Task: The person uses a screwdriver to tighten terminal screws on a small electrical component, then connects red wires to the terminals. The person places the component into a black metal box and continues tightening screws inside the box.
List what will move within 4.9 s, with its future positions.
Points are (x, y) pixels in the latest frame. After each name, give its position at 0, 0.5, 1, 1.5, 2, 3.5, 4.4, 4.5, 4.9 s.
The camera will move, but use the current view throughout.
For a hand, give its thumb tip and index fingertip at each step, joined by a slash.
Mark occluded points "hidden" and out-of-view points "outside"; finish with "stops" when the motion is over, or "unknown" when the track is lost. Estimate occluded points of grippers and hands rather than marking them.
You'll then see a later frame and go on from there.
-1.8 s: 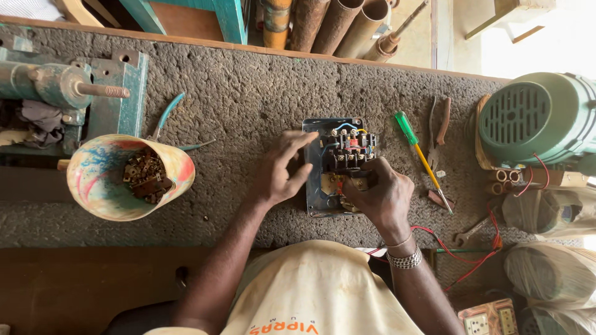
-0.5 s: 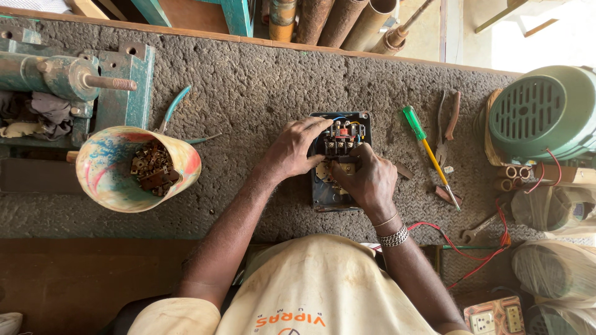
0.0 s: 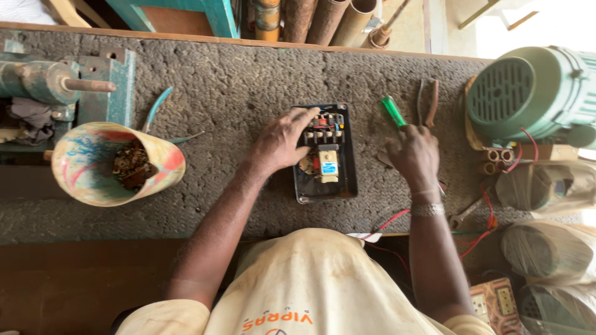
green-handled screwdriver with yellow shaft: (404, 128) (406, 124) (439, 149) (442, 152) (437, 158) (396, 163) (396, 162) (395, 162) (397, 167)
electrical contactor with blue label: (324, 147) (317, 147) stops
right hand: (388, 137)/(401, 128) (399, 124)/(407, 115) (427, 126)/(436, 116) (432, 138)/(443, 125) (428, 149)/(439, 133) (372, 162)/(434, 148) (369, 164)/(436, 147) (370, 163)/(435, 146) (364, 170)/(427, 155)

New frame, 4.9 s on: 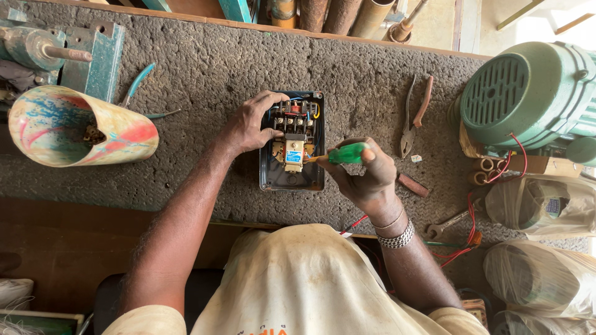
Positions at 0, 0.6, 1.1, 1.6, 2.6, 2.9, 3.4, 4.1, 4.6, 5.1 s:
green-handled screwdriver with yellow shaft: (335, 155) (335, 155) (332, 156) (334, 160) (337, 164) (335, 162) (332, 165) (337, 163) (335, 164) (329, 169)
right hand: (323, 161)/(364, 144) (333, 159)/(344, 140) (329, 164)/(329, 136) (329, 176)/(353, 152) (326, 172)/(360, 153) (328, 174)/(357, 153) (324, 174)/(360, 159) (327, 171)/(362, 149) (321, 170)/(355, 150) (318, 177)/(351, 165)

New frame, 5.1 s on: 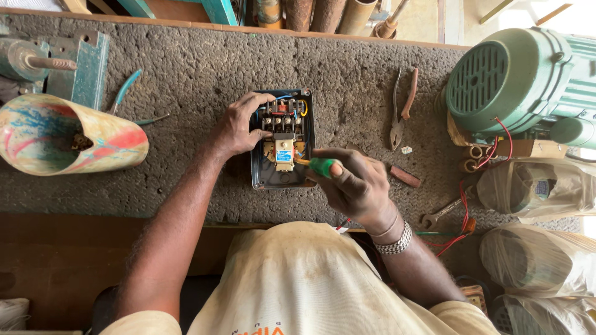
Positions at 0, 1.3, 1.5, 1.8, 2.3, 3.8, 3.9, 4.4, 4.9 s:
green-handled screwdriver with yellow shaft: (317, 165) (339, 156) (370, 157) (362, 167) (236, 122) (249, 123) (247, 123) (224, 112) (225, 117)
electrical contactor with blue label: (283, 136) (293, 134) (296, 135) stops
left hand: (272, 137)/(272, 99) (278, 141)/(283, 98) (281, 144)/(284, 100) stops
right hand: (308, 174)/(337, 159) (356, 155)/(389, 156) (396, 163)/(432, 160) (384, 181)/(411, 166) (250, 133)/(244, 106) (260, 128)/(259, 101) (259, 129)/(258, 102) (241, 129)/(227, 86) (245, 134)/(225, 100)

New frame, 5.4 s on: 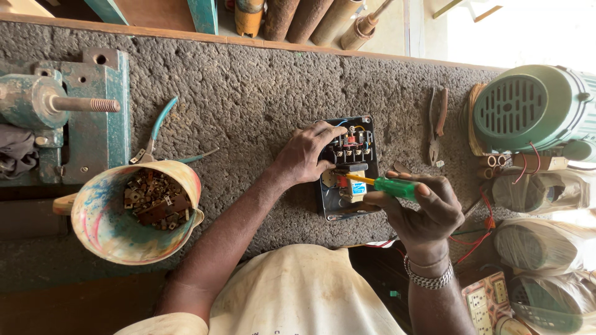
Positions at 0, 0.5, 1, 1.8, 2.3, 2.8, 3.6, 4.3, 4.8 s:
electrical contactor with blue label: (353, 164) (354, 165) (354, 165) (353, 167) (352, 167) (353, 167) (352, 168) (353, 171) (365, 180)
left hand: (334, 172)/(343, 130) (334, 171)/(345, 129) (334, 169)/(346, 128) (332, 170)/(341, 131) (332, 170)/(341, 131) (331, 169)/(341, 130) (330, 168)/(339, 131) (330, 166)/(338, 126) (327, 164)/(325, 121)
right hand: (378, 191)/(421, 179) (379, 181)/(409, 165) (379, 180)/(406, 168) (380, 180)/(417, 163) (380, 180)/(413, 161) (385, 176)/(416, 159) (382, 178)/(410, 167) (375, 175)/(405, 169) (387, 184)/(397, 171)

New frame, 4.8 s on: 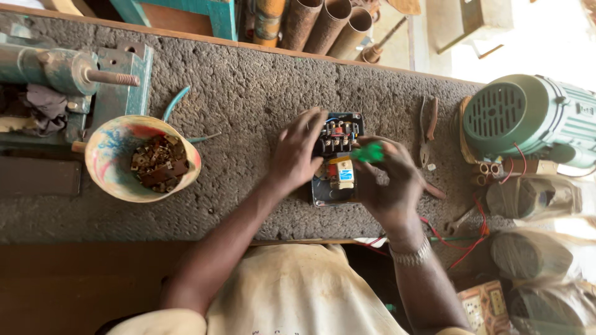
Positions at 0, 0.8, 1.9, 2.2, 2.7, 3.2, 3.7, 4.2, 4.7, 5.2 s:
green-handled screwdriver with yellow shaft: (355, 155) (461, 172) (377, 168) (376, 168) (375, 167) (374, 170) stops
electrical contactor with blue label: (341, 154) (346, 159) (353, 162) stops
left hand: (323, 159)/(318, 117) (297, 147)/(308, 142) (363, 178)/(369, 163) (363, 178)/(368, 163) (363, 177)/(368, 163) (369, 178)/(362, 166) (365, 178)/(372, 166) stops
right hand: (361, 157)/(367, 144) (464, 166)/(547, 157) (383, 175)/(416, 155) (382, 175)/(413, 154) (381, 173)/(414, 153) (373, 181)/(420, 162) (377, 175)/(419, 158) (378, 177)/(419, 163) (380, 178)/(411, 163) (382, 178)/(420, 160)

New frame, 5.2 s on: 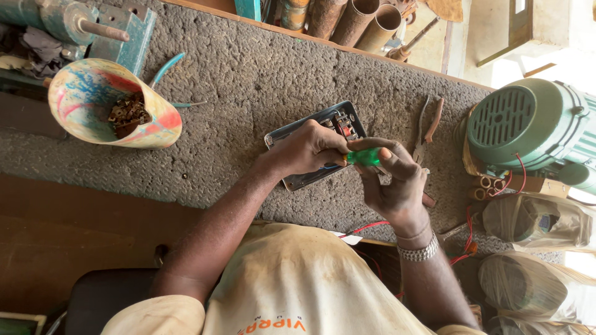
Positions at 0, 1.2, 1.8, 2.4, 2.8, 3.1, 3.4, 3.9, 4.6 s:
left hand: (347, 164)/(353, 155) (309, 163)/(309, 144) (315, 173)/(309, 133) (319, 167)/(306, 133) (316, 168)/(307, 128) stops
right hand: (352, 164)/(379, 142) (350, 164)/(390, 152) (346, 171)/(372, 143) (348, 156)/(388, 144) (351, 155)/(387, 138) (353, 160)/(383, 138) (352, 158)/(389, 143) (352, 157)/(385, 138) (351, 157)/(383, 140)

